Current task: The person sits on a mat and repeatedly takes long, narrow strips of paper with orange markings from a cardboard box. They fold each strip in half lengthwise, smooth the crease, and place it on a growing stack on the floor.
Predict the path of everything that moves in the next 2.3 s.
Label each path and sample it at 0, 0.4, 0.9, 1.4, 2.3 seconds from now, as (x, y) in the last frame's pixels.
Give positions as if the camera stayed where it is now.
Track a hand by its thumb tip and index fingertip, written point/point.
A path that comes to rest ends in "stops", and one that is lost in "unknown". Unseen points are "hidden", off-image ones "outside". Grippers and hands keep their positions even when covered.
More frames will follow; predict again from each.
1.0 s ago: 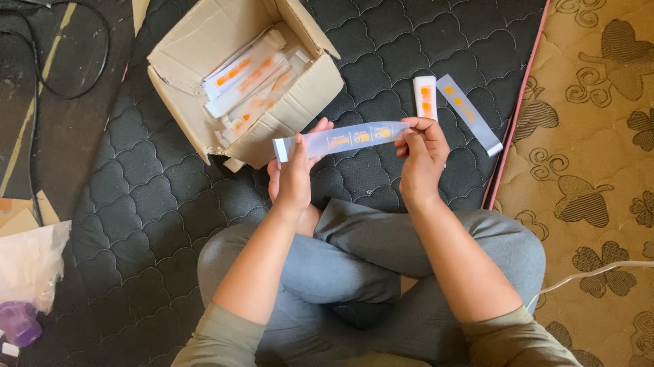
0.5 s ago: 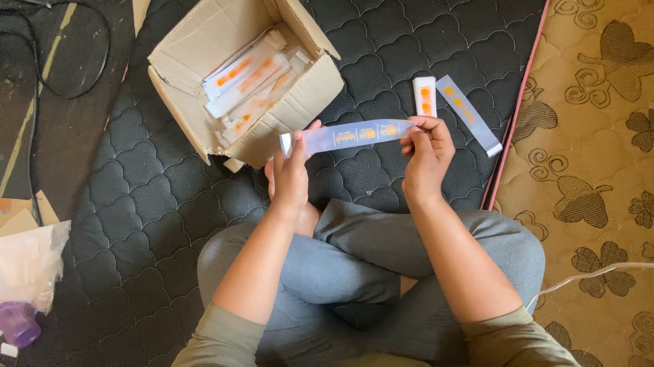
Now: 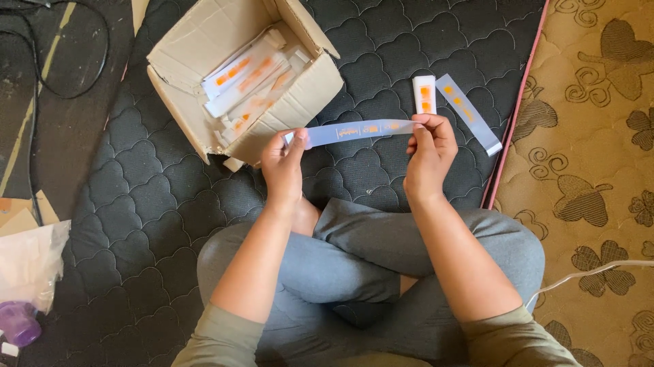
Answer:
left hand: (303, 130)/(306, 133) (306, 134)/(304, 127) (300, 136)/(304, 127) (300, 136)/(303, 125) (305, 137)/(298, 122)
right hand: (417, 126)/(414, 118) (417, 126)/(418, 121) (417, 128)/(417, 121) (423, 134)/(415, 125) (408, 123)/(427, 112)

